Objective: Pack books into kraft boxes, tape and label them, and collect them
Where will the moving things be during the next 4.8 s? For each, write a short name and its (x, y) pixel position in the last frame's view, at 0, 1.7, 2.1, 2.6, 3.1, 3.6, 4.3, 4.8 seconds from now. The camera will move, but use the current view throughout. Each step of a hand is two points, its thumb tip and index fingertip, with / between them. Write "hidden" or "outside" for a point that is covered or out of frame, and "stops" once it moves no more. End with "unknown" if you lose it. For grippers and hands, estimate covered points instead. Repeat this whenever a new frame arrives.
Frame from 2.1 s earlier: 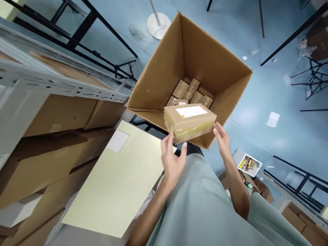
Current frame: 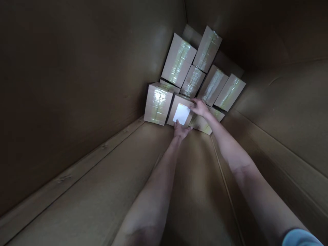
small taped kraft box with white label: (181, 112) outside hidden hidden hidden hidden hidden hidden

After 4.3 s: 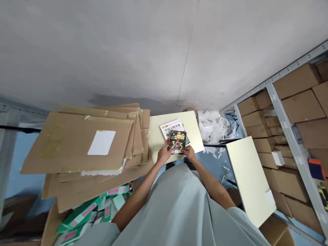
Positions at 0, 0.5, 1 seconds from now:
black book with colorful 365 cover: (177, 143) (211, 153) (257, 178)
left hand: (172, 148)/(173, 147) (210, 153)/(206, 153) unknown
right hand: (179, 146)/(184, 149) (220, 162)/(218, 164) (268, 192)/(261, 187)

